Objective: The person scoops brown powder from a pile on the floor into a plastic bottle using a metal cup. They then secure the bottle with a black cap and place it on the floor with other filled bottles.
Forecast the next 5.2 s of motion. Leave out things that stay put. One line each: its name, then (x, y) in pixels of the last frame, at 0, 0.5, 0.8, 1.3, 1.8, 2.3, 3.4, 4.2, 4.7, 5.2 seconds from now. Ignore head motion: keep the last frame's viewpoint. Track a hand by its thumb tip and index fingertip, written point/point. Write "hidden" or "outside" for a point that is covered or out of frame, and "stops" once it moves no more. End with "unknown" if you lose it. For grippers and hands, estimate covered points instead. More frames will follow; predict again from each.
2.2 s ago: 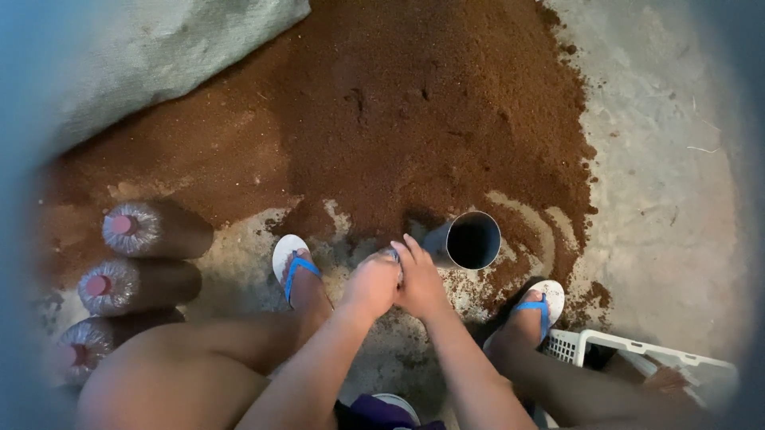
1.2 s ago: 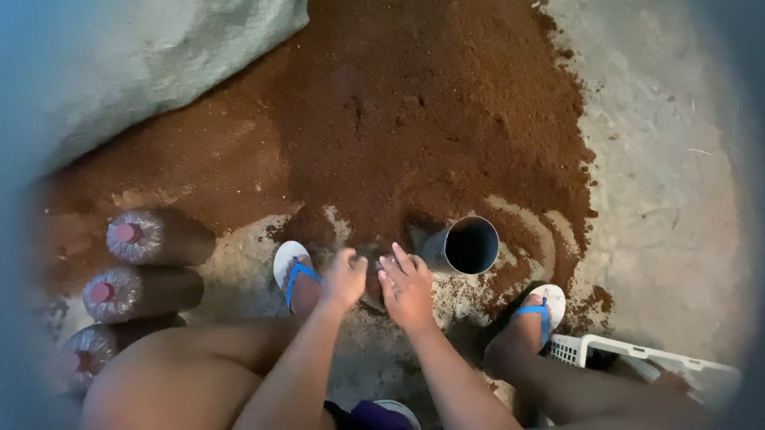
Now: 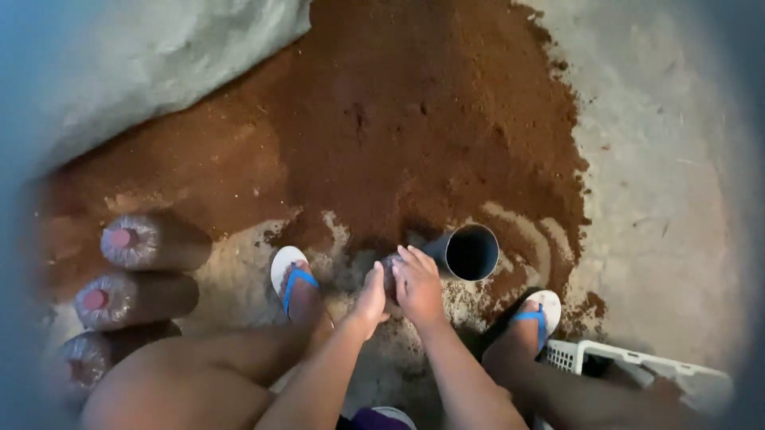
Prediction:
clear plastic bag filled with brown powder: (390, 277) (397, 277) (395, 281) (403, 275) (397, 327) (388, 335) (384, 342) (392, 318) (402, 293) (396, 306)
left hand: (376, 254)/(375, 267) (375, 254)/(374, 259) (373, 243)/(371, 249) (383, 251)/(386, 247) (414, 269)/(396, 259) (408, 259)/(387, 275) (397, 269)/(368, 283) (413, 282)/(379, 249) (410, 315)/(385, 260) (383, 294)/(363, 272)
right hand: (396, 268)/(394, 262) (385, 301)/(417, 254) (377, 312)/(423, 260) (381, 307)/(422, 251) (391, 287)/(403, 267) (398, 267)/(400, 286) (394, 270)/(392, 289) (413, 258)/(415, 261) (427, 263)/(406, 267) (412, 285)/(424, 283)

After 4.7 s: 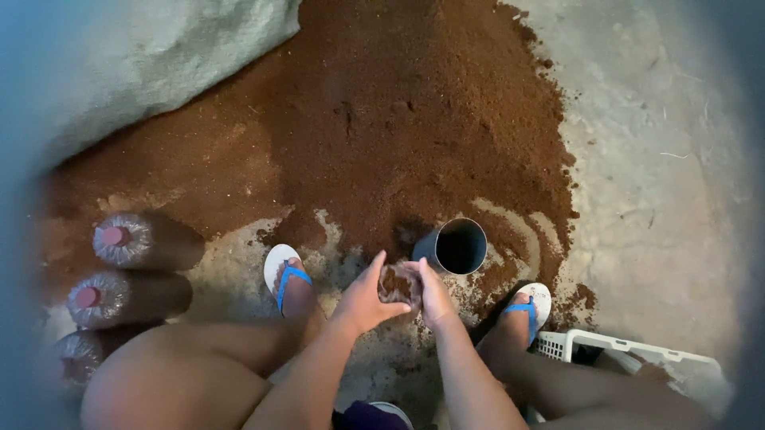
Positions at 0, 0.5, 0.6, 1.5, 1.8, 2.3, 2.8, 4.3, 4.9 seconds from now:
clear plastic bag filled with brown powder: (398, 287) (392, 299) (391, 301) (392, 290) (388, 285) (380, 283) (390, 284) (420, 257) (409, 256)
left hand: (406, 307)/(381, 255) (379, 287)/(360, 267) (376, 284)/(362, 276) (369, 291)/(356, 303) (362, 274)/(351, 292) (387, 316)/(376, 273) (389, 289)/(385, 288) (429, 247)/(421, 245) (417, 250)/(415, 247)
right hand: (421, 257)/(402, 261) (407, 277)/(419, 276) (393, 294)/(410, 291) (423, 283)/(422, 290) (421, 277)/(421, 283) (389, 268)/(386, 269) (396, 287)/(388, 279) (437, 244)/(427, 255) (423, 243)/(412, 250)

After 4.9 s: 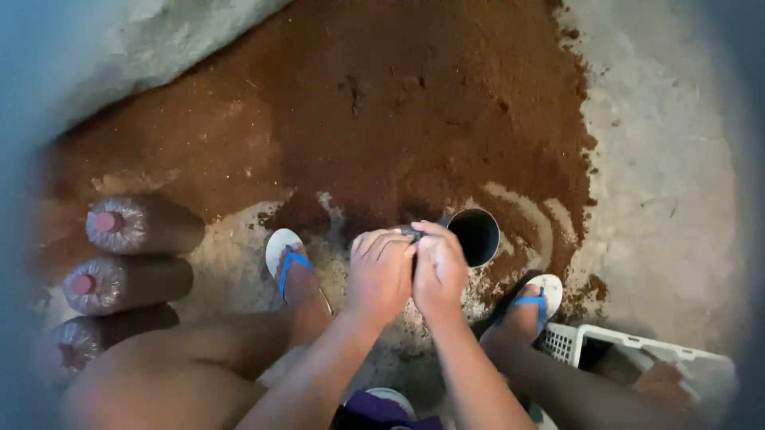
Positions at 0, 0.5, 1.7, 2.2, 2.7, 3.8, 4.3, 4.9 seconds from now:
clear plastic bag filled with brown powder: (409, 253) (393, 267) (394, 273) (393, 272) (387, 268) (373, 277) (402, 276) (385, 265)
left hand: (417, 247)/(415, 244) (390, 270)/(386, 268) (385, 293)/(392, 254) (388, 291)/(401, 258) (391, 282)/(387, 286) (350, 268)/(344, 257) (351, 258)/(335, 252) (362, 237)/(370, 251)
right hand: (423, 239)/(412, 247) (399, 262)/(398, 264) (388, 304)/(407, 236) (385, 300)/(406, 236) (382, 291)/(397, 242) (384, 272)/(384, 258) (422, 277)/(415, 250) (381, 273)/(395, 252)

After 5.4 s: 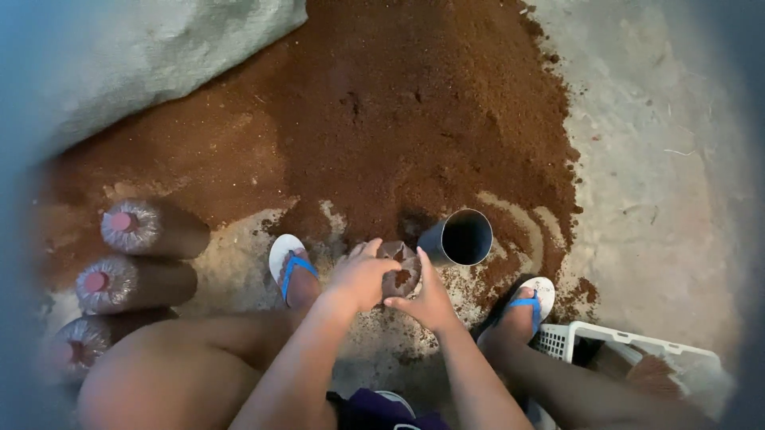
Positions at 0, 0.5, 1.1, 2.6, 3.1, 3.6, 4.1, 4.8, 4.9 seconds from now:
clear plastic bag filled with brown powder: (396, 270) (398, 271) (391, 265) (377, 283) (403, 259) (378, 272) (382, 278) (419, 308) (419, 308)
left hand: (376, 286)/(398, 268) (394, 295)/(400, 268) (388, 268)/(384, 248) (372, 261)/(376, 248) (349, 242)/(346, 240) (372, 257)/(370, 272) (377, 239)/(378, 251) (495, 287)/(488, 294) (503, 313)/(499, 314)
right hand: (385, 304)/(421, 248) (387, 297)/(406, 237) (387, 275)/(389, 252) (389, 271)/(387, 257) (417, 254)/(412, 241) (387, 263)/(386, 260) (382, 258)/(381, 259) (577, 324)/(581, 308) (632, 350)/(631, 322)

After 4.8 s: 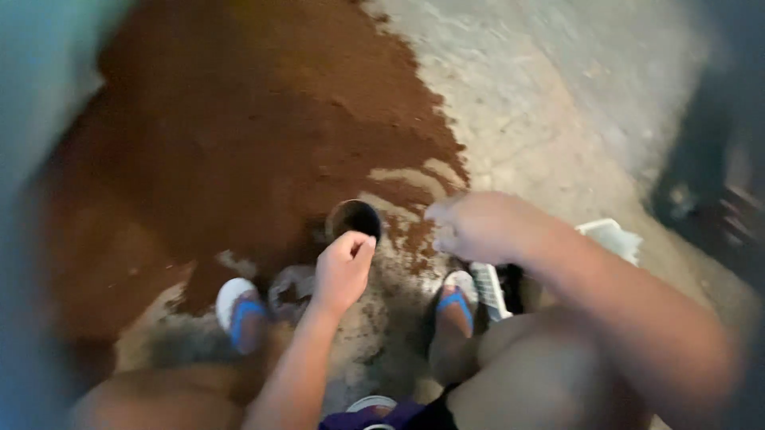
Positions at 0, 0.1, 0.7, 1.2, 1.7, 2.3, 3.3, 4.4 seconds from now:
black plastic ring: hidden hidden hidden (497, 269) (498, 273) (489, 268) (489, 283) (481, 291)
left hand: (372, 243)/(373, 250) (392, 261)/(395, 262) (493, 291)/(493, 294) (497, 277)/(493, 267) (491, 279)/(499, 272) (486, 275)/(485, 268) (484, 291)/(485, 283) (478, 293)/(478, 284)
right hand: (438, 241)/(442, 223) (488, 238)/(486, 214) (498, 306)/(494, 299) (504, 295)/(498, 284) (497, 287)/(498, 285) (474, 308)/(477, 302) (496, 344)/(486, 326) (488, 308)/(492, 289)

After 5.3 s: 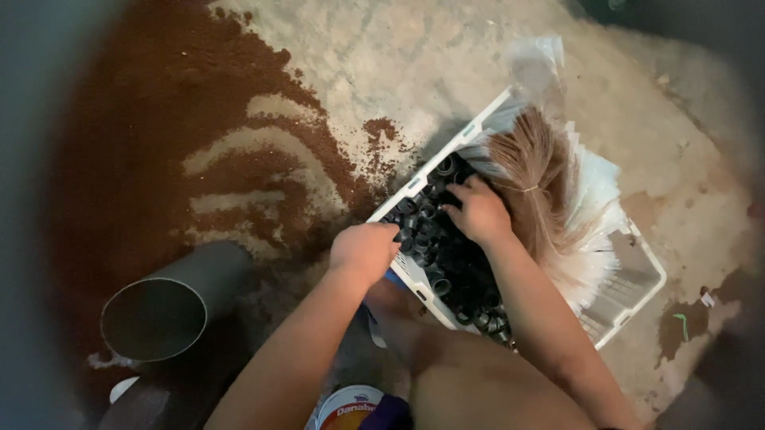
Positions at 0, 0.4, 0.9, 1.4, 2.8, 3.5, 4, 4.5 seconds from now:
bundle of empty plastic bags: (552, 191) (547, 193) (544, 200) (564, 193) (555, 209) (565, 210) (565, 210) hidden
black plastic ring: (397, 238) (396, 232) (396, 234) (400, 236) (398, 228) (407, 224) (357, 278) outside
black plastic cap: hidden hidden hidden hidden hidden (452, 248) (449, 226) outside
left hand: (395, 245)/(394, 234) (394, 240)/(392, 225) (393, 242)/(392, 226) (395, 243)/(395, 227) (397, 237)/(396, 221) (406, 234)/(407, 216) (360, 297)/(359, 271) outside
right hand: (448, 209)/(450, 189) (454, 200)/(450, 200) (457, 230)/(452, 201) (496, 216)/(488, 201) (448, 227)/(456, 209) (447, 254)/(446, 247) (454, 233)/(436, 216) outside

